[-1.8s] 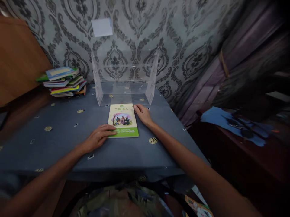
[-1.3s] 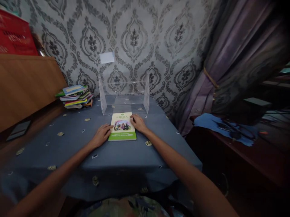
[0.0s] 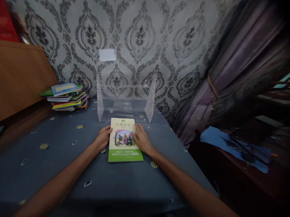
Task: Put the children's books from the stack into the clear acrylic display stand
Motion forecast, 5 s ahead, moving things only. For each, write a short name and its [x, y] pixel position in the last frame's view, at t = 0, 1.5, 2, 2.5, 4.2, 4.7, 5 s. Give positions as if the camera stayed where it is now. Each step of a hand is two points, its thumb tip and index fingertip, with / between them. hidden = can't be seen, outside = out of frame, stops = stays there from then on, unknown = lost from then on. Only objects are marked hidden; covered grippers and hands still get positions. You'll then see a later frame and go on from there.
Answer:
cream and green book (三国演义): [124, 139] [127, 148] [126, 154] [126, 153] [126, 140] stops
left hand: [115, 128]/[116, 127] [119, 146]/[122, 141] unknown
right hand: [132, 132]/[132, 124] [129, 149]/[128, 145] [136, 139]/[127, 146] [134, 143]/[128, 149] [134, 147]/[131, 140] unknown

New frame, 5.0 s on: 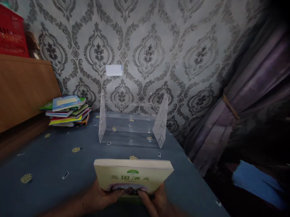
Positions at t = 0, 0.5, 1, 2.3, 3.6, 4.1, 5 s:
cream and green book (三国演义): [131, 182] [128, 171] [134, 165] [156, 76] [153, 76] [155, 84] [156, 83]
left hand: [125, 190]/[131, 177] [121, 171]/[121, 158] [123, 149]/[123, 143] [143, 73]/[144, 69] [140, 63]/[139, 67] [143, 72]/[143, 75] [140, 80]/[138, 80]
right hand: [148, 201]/[142, 191] [144, 172]/[140, 163] [152, 143]/[148, 147] [191, 57]/[183, 64] [161, 84]/[162, 86] [167, 91]/[165, 91] [173, 93]/[170, 93]

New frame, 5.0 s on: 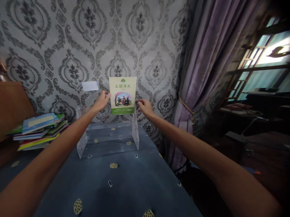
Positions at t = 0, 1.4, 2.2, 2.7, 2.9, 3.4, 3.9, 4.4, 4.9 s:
blue fairy tale book (安徒生童话): [40, 122] [37, 122] [31, 129] [29, 148] [28, 163] [36, 179] [39, 195] [69, 209] [107, 196]
left hand: [110, 94]/[109, 95] [39, 132]/[39, 130] [30, 140]/[39, 131] [24, 169]/[39, 157] [22, 188]/[38, 173] [36, 163]/[36, 159] [41, 172]/[44, 165] [71, 179]/[75, 169] [104, 170]/[106, 161]
right hand: [137, 102]/[136, 102] [116, 164]/[115, 166] [117, 164]/[116, 166] [117, 165]/[116, 166] [116, 165]/[116, 167] [116, 165]/[116, 166] [116, 166]/[115, 167] [117, 166]/[114, 167] [117, 165]/[113, 165]

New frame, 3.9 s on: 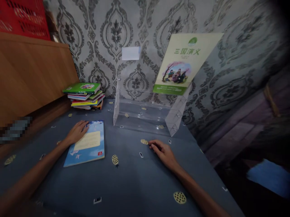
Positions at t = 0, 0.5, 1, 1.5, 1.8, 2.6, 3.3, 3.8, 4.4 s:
blue fairy tale book (安徒生童话): [87, 141] [109, 160] [142, 165] [146, 167] [145, 167] [140, 159] stops
left hand: [87, 127]/[88, 122] [109, 140]/[111, 133] [136, 143]/[138, 136] [141, 145]/[142, 137] [140, 145]/[141, 137] [136, 140]/[137, 133] [135, 141]/[136, 134] [135, 140]/[135, 133] [139, 142]/[142, 136]
right hand: [151, 144]/[148, 144] [151, 144]/[147, 144] [153, 144]/[148, 142] [148, 150]/[142, 142] [147, 149]/[142, 142] [142, 143]/[138, 136] [147, 144]/[144, 136] [150, 142]/[147, 136] [155, 141]/[149, 134]

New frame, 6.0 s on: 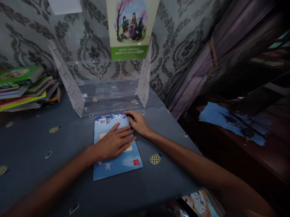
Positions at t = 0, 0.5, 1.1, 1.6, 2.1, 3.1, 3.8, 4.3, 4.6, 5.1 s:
left hand: [131, 144]/[137, 139] [134, 168]/[145, 164] [122, 150]/[130, 142] [97, 122]/[101, 117] [94, 121]/[100, 117] [94, 122]/[101, 117] [89, 139]/[100, 130] [102, 191]/[114, 175] [133, 193]/[139, 171] [109, 164]/[117, 151]
right hand: [129, 118]/[122, 114] [128, 118]/[122, 114] [128, 118]/[122, 114] [118, 125]/[113, 124] [99, 132]/[94, 128] [95, 183]/[91, 168] [110, 180]/[102, 176] [127, 151]/[119, 151] [131, 146]/[122, 146] [129, 148]/[122, 145]

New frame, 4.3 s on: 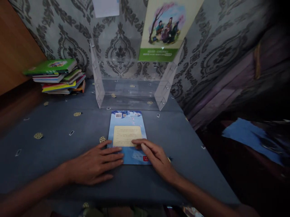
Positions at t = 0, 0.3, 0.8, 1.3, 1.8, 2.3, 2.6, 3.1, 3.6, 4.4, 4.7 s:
blue fairy tale book (安徒生童话): [127, 136] [127, 136] [127, 136] [128, 136] [135, 141] [141, 115] [128, 117] [126, 133] stops
left hand: [112, 173]/[125, 163] [140, 184]/[148, 167] [121, 153]/[129, 144] [107, 135]/[117, 136] [117, 138]/[124, 133] [118, 111]/[116, 121] [109, 104]/[110, 112] [115, 126]/[108, 132] [110, 114]/[112, 116] [112, 116]/[116, 114] [112, 116]/[117, 114]
right hand: [141, 145]/[132, 143] [146, 141]/[136, 140] [142, 143]/[136, 139] [143, 138]/[137, 134] [146, 134]/[140, 132] [176, 116]/[149, 121] [150, 115]/[144, 119] [138, 122]/[142, 127] [142, 117]/[137, 114] [137, 118]/[132, 113] [138, 117]/[134, 111]

